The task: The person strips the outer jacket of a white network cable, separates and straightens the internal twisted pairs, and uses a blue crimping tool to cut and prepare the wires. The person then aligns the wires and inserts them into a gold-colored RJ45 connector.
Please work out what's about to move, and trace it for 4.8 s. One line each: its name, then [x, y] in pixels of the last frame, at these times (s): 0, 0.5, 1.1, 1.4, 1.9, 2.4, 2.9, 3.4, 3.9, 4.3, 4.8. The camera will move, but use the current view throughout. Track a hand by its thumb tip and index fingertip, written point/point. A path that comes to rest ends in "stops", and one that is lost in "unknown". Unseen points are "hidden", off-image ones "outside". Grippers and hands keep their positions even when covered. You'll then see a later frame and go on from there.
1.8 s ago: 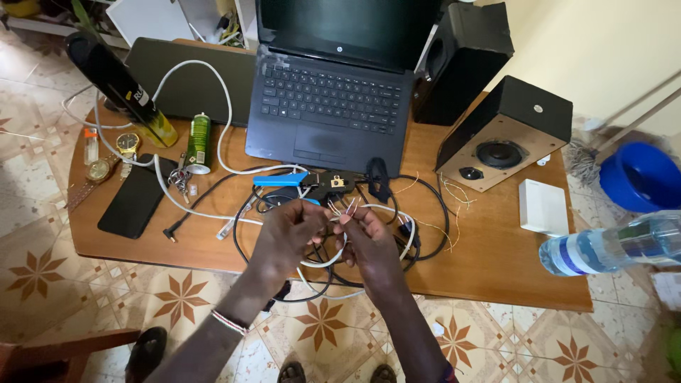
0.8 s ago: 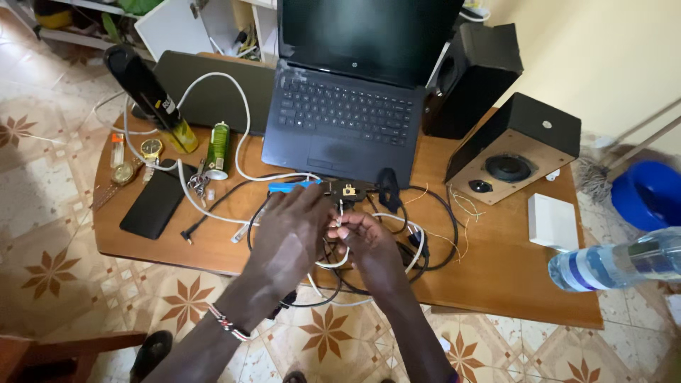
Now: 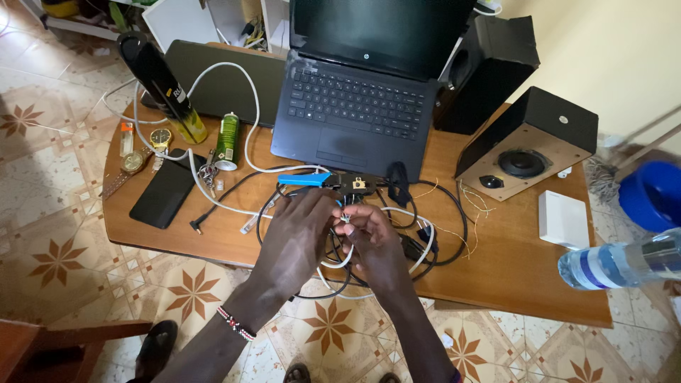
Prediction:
white network cable: [350, 255] [350, 255] [353, 258] [351, 254] [352, 258] [354, 262] [356, 258] [349, 252] [345, 253] [354, 248] [364, 242]
left hand: [327, 230]/[335, 211] [337, 218]/[334, 216] [332, 223]/[340, 219] [300, 180]/[307, 173] [325, 210]/[329, 210] [346, 222]/[347, 224] [343, 213]/[348, 240] [333, 207]/[336, 214] [341, 197]/[336, 198] [350, 209]/[346, 202] [338, 188]/[342, 189]
right hand: [346, 226]/[345, 215] [347, 227]/[344, 215] [347, 232]/[349, 225] [350, 228]/[355, 224] [354, 235]/[358, 228] [353, 236]/[355, 230] [360, 230]/[353, 231] [350, 217]/[350, 219] [346, 217]/[343, 219] [360, 213]/[351, 213] [369, 203]/[365, 206]

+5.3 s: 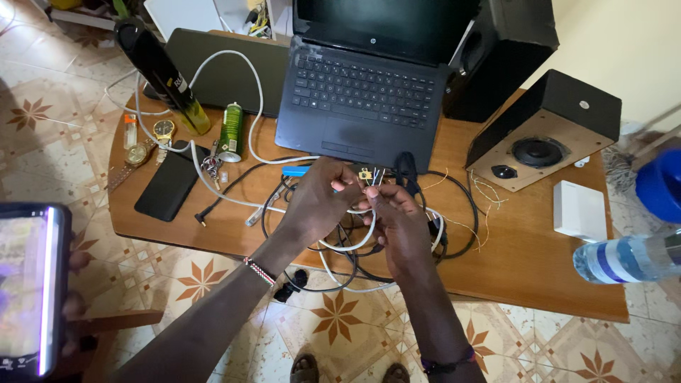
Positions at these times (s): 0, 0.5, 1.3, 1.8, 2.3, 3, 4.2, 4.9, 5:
white network cable: [370, 231] [369, 231] [374, 233] [373, 231] [372, 228] [367, 233] [362, 230] [357, 238] [357, 240]
left hand: [366, 188]/[352, 190] [345, 179]/[354, 181] [338, 160]/[346, 162] [362, 184]/[356, 189] [351, 171]/[346, 177] [347, 186]/[352, 186] [342, 183]/[342, 182] [336, 190]/[339, 191] [336, 190]/[338, 192]
right hand: [374, 191]/[370, 194] [369, 192]/[367, 193] [381, 192]/[377, 193] [371, 193]/[367, 196] [372, 188]/[370, 190] [368, 185]/[365, 188] [358, 180]/[355, 182] [352, 193]/[350, 195] [352, 194]/[349, 196]

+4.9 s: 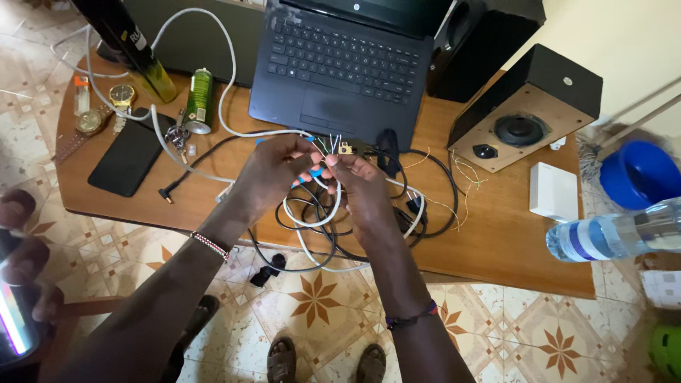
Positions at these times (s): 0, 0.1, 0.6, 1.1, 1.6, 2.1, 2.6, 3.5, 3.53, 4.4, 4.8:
white network cable: [335, 206] [336, 209] [339, 208] [340, 213] [343, 215] [351, 213] [348, 215] [340, 210] [341, 209] [339, 216] [341, 219]
left hand: [314, 157]/[317, 158] [314, 157]/[316, 160] [327, 171]/[327, 171] [323, 162]/[325, 165] [329, 169]/[328, 179] [323, 156]/[331, 156] [339, 168]/[340, 164] [316, 151]/[317, 145] [310, 147]/[314, 142] [318, 157]/[311, 152] [284, 156]/[284, 141]
right hand: [331, 159]/[328, 163] [331, 161]/[328, 164] [337, 162]/[334, 164] [337, 164]/[334, 166] [346, 168]/[337, 173] [351, 177]/[345, 181] [351, 180]/[346, 181] [332, 164]/[332, 161] [332, 164]/[332, 162] [327, 174]/[329, 171] [331, 178]/[330, 177]

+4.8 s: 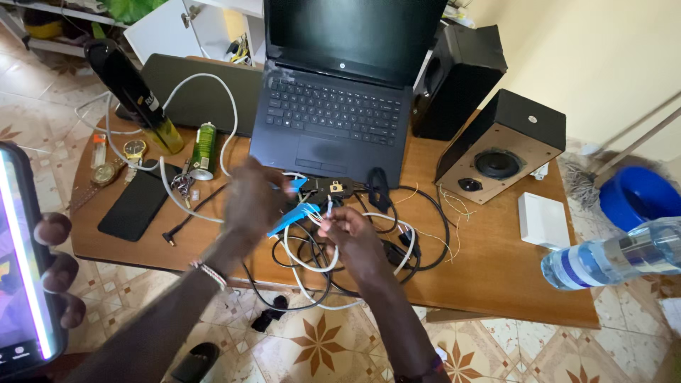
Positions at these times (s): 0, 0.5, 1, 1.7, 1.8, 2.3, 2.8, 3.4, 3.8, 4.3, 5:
white network cable: [334, 260] [341, 263] [339, 258] [343, 249] [344, 249] [330, 257] [326, 253] [336, 247] [335, 246] [330, 248] [333, 243]
left hand: [280, 202]/[280, 188] [322, 214]/[320, 216] [317, 209]/[316, 212] [323, 195]/[319, 190] [325, 196]/[318, 189] [310, 209]/[310, 197] [303, 187]/[296, 195] [310, 185]/[303, 201] [313, 186]/[306, 187] [306, 189]/[305, 193] [319, 186]/[313, 187]
right hand: [323, 221]/[322, 220] [333, 231]/[330, 230] [328, 225]/[330, 221] [326, 206]/[328, 203] [325, 208]/[327, 203] [315, 214]/[319, 209] [308, 203]/[311, 198] [308, 201]/[313, 198] [315, 201]/[318, 198] [313, 205]/[314, 199] [331, 193]/[328, 187]

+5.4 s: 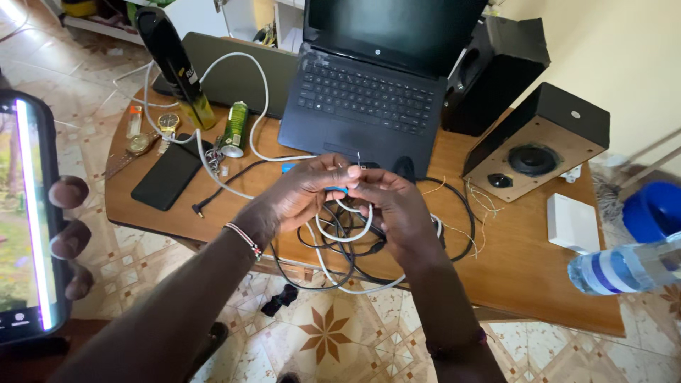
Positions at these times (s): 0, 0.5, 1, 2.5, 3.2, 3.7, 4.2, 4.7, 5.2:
white network cable: [366, 228] [363, 227] [370, 226] [376, 231] [379, 237] [384, 235] [381, 240] [381, 236] [371, 236]
left hand: [351, 172]/[350, 174] [352, 175]/[351, 182] [353, 176]/[349, 173] [372, 167]/[374, 175] [378, 169]/[368, 175] [373, 193]/[364, 191] [365, 195]/[357, 199] [363, 186]/[367, 189] [367, 181]/[365, 183]
right hand: [356, 186]/[352, 178] [353, 189]/[352, 185] [362, 182]/[360, 177] [383, 185]/[377, 184] [375, 201]/[372, 198] [376, 200]/[372, 199] [378, 205]/[373, 202] [375, 199]/[370, 198] [372, 196]/[365, 196]

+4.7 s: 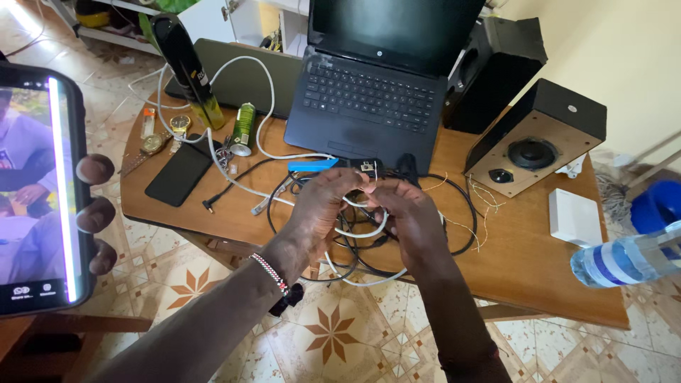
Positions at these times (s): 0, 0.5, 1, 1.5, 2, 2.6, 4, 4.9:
white network cable: [381, 227] [371, 227] [383, 227] [379, 223] [390, 237] [361, 234] [362, 242] [382, 245]
left hand: [362, 179]/[366, 182] [366, 174]/[364, 176] [370, 184]/[367, 181] [375, 190]/[374, 196] [380, 189]/[371, 191] [364, 217]/[362, 208] [350, 219]/[361, 202] [369, 210]/[376, 202]
right hand: [374, 192]/[370, 191] [371, 188]/[365, 189] [373, 196]/[374, 189] [388, 200]/[384, 193] [383, 212]/[381, 210] [373, 231]/[374, 224] [370, 228]/[370, 225] [378, 220]/[382, 220]

